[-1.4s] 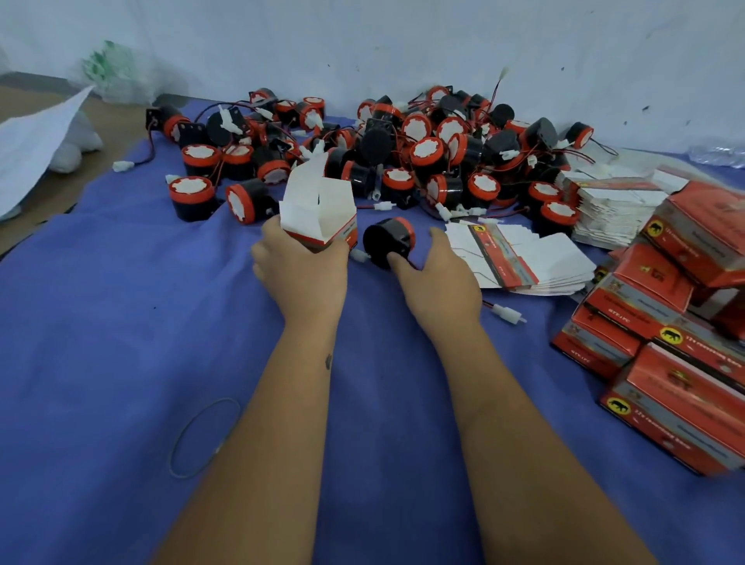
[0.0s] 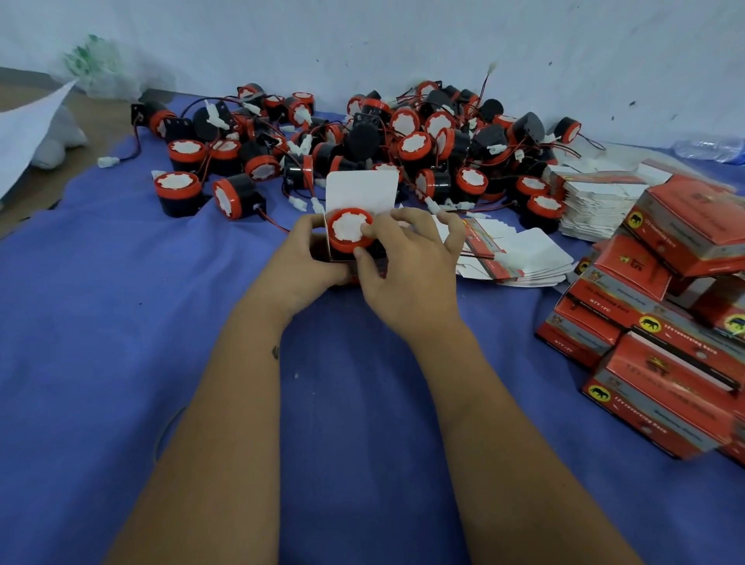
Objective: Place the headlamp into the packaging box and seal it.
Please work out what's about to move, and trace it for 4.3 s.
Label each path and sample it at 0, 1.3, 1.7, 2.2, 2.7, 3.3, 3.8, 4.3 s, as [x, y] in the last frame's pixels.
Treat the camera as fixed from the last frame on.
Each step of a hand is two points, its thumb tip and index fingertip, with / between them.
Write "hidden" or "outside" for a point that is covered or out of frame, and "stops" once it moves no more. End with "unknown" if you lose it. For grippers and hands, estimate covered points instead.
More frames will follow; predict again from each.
red cardboard packaging box: [359, 242] [375, 250] [372, 263] stops
round black and red headlamp with wire: [352, 231] [364, 241] [361, 252] stops
left hand: [349, 273]/[342, 225] [385, 276]/[356, 222] [359, 244]/[362, 226] [377, 253]/[365, 227] [375, 251]/[364, 225] [377, 259]/[371, 221] [383, 258]/[374, 224] [376, 249]/[368, 233]
right hand: [364, 247]/[369, 237] [411, 214]/[407, 210] [376, 232]/[385, 261] [439, 209]/[436, 209] [390, 239]/[373, 230] [385, 234]/[376, 222] [386, 239]/[376, 219] [396, 243]/[396, 260]

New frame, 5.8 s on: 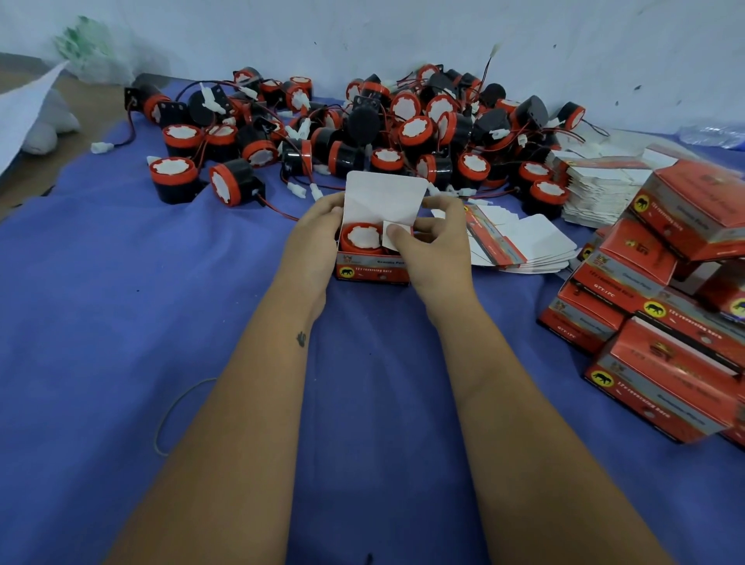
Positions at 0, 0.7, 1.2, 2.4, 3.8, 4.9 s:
red cardboard packaging box: [376, 252] [380, 251] [377, 253] [371, 255] [374, 248] [373, 235]
left hand: [344, 210]/[363, 195] [359, 229]/[366, 205] [329, 229]/[358, 226] [364, 235]/[377, 212] [367, 258]/[378, 218] [355, 242]/[351, 200]
right hand: [390, 223]/[416, 201] [396, 225]/[399, 204] [413, 244]/[393, 231] [378, 234]/[376, 214] [385, 260]/[396, 245] [383, 251]/[389, 234]

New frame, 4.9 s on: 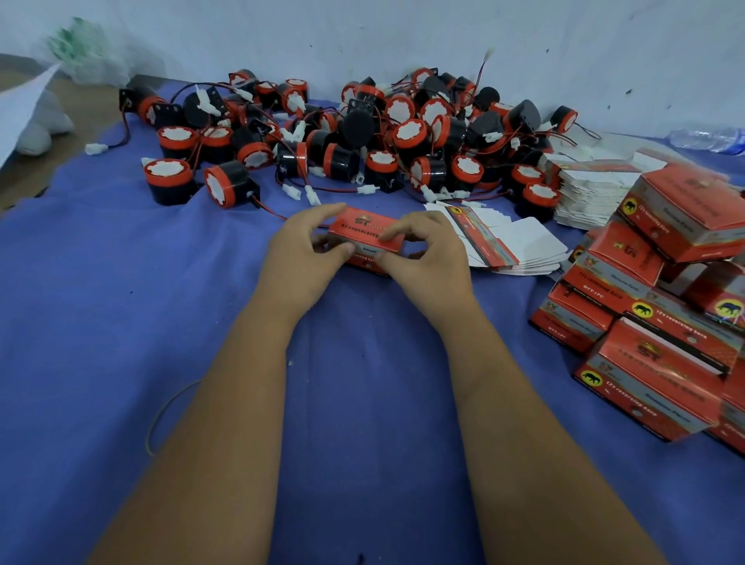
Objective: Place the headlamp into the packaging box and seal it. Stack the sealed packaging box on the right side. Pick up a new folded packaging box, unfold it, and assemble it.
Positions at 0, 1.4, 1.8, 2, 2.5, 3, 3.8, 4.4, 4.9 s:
red cardboard packaging box: [365, 238] [646, 219] [669, 230] [681, 236] [714, 252] stops
red cardboard packaging box: [482, 237] [482, 237] [482, 237] [482, 237] [462, 212] [481, 182] [313, 205] [363, 220] [405, 232]
left hand: [349, 244]/[345, 202] [596, 226]/[618, 192] [634, 240]/[657, 211] [559, 240]/[597, 223] [423, 254]/[439, 246] [432, 250]/[433, 232] [274, 216]/[262, 180] [313, 202]/[333, 174] [404, 229]/[398, 181]
right hand: [377, 253]/[383, 236] [635, 245]/[676, 200] unknown

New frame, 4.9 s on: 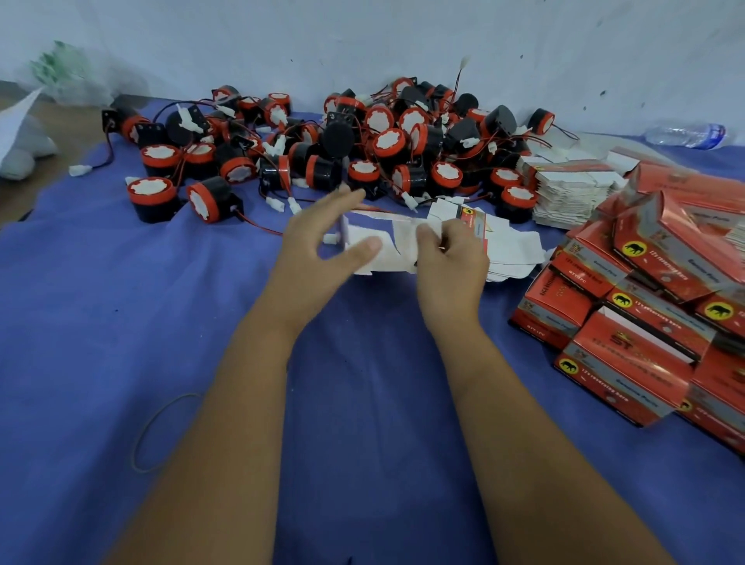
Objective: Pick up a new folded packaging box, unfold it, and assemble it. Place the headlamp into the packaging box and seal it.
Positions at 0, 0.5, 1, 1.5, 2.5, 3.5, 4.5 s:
left hand: [379, 237]/[373, 191] [374, 227]/[366, 194] [355, 203]/[366, 188] [347, 222]/[355, 183] [363, 245]/[368, 199] [357, 217]/[379, 198] [298, 263]/[322, 225]
right hand: [426, 230]/[438, 254] [429, 202]/[415, 194] [398, 236]/[394, 197] [416, 207]/[390, 190] [394, 248]/[391, 209] [416, 226]/[401, 211] [397, 252]/[428, 201]

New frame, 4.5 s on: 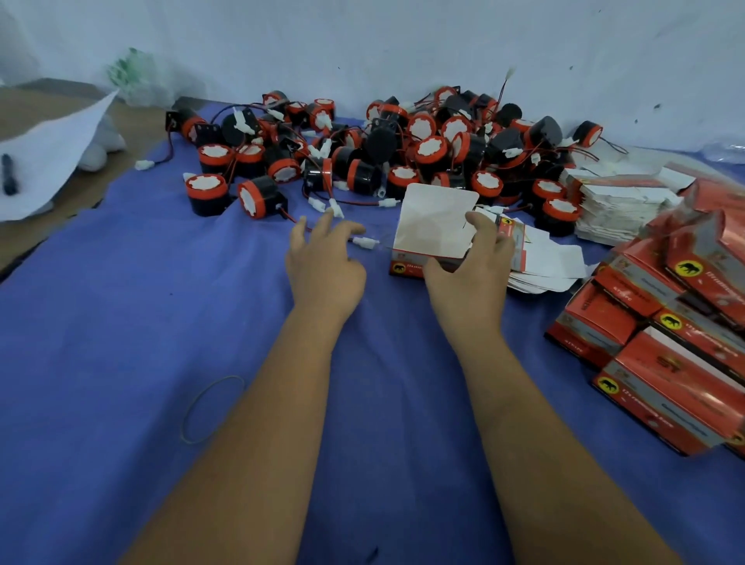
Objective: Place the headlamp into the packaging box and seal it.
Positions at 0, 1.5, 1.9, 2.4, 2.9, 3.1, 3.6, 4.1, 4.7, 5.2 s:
red cardboard packaging box: [432, 239] [430, 251] [428, 248] [434, 253] [423, 257] [421, 260] [419, 256] [419, 255] [423, 265] [419, 265]
round black and red headlamp with wire: [260, 197] [403, 227] [443, 219] [422, 240] [415, 250] [414, 250] [407, 249] [405, 249] [409, 256] [409, 256]
left hand: [336, 262]/[361, 227] [336, 185]/[343, 165] [428, 267]/[387, 188] [421, 286]/[414, 226] [405, 280]/[395, 207] [404, 278]/[395, 207] [414, 241]/[396, 213] [409, 241]/[403, 213] [415, 251]/[417, 221] [414, 252]/[414, 220]
right hand: [434, 257]/[468, 209] [482, 214]/[467, 216] [519, 222]/[504, 221] [488, 218]/[480, 228] [464, 219]/[462, 233] [461, 231]/[468, 241] [445, 234]/[446, 243] [465, 208]/[436, 216] [455, 222]/[439, 230] [440, 241]/[440, 232]

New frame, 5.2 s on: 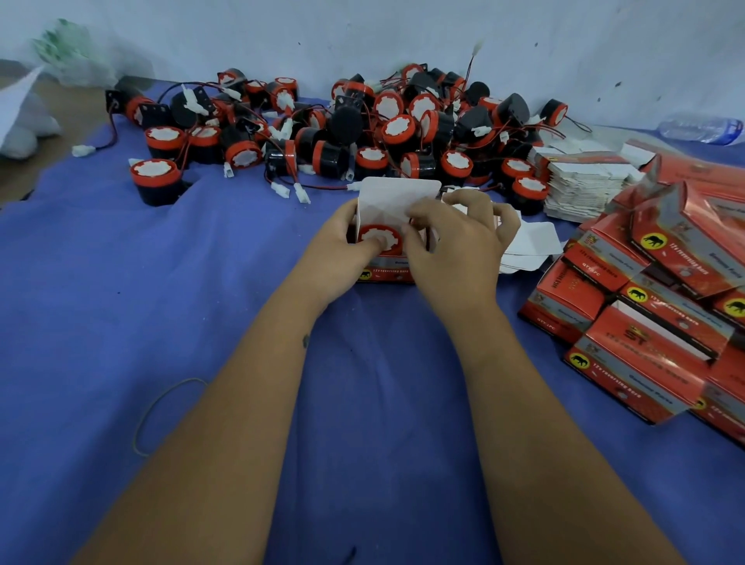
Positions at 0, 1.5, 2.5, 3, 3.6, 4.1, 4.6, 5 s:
red cardboard packaging box: [390, 249] [398, 248] [376, 256] stops
left hand: [385, 235]/[383, 202] [365, 203]/[390, 208] [349, 231]/[377, 224] [371, 253]/[376, 227] [362, 239]/[372, 216] [365, 264]/[374, 216] stops
right hand: [411, 223]/[410, 214] [419, 228]/[427, 196] [418, 247]/[390, 223] [383, 259]/[382, 226] [386, 238]/[383, 220] [385, 232]/[382, 217] [392, 224]/[386, 214] [391, 224]/[385, 215]

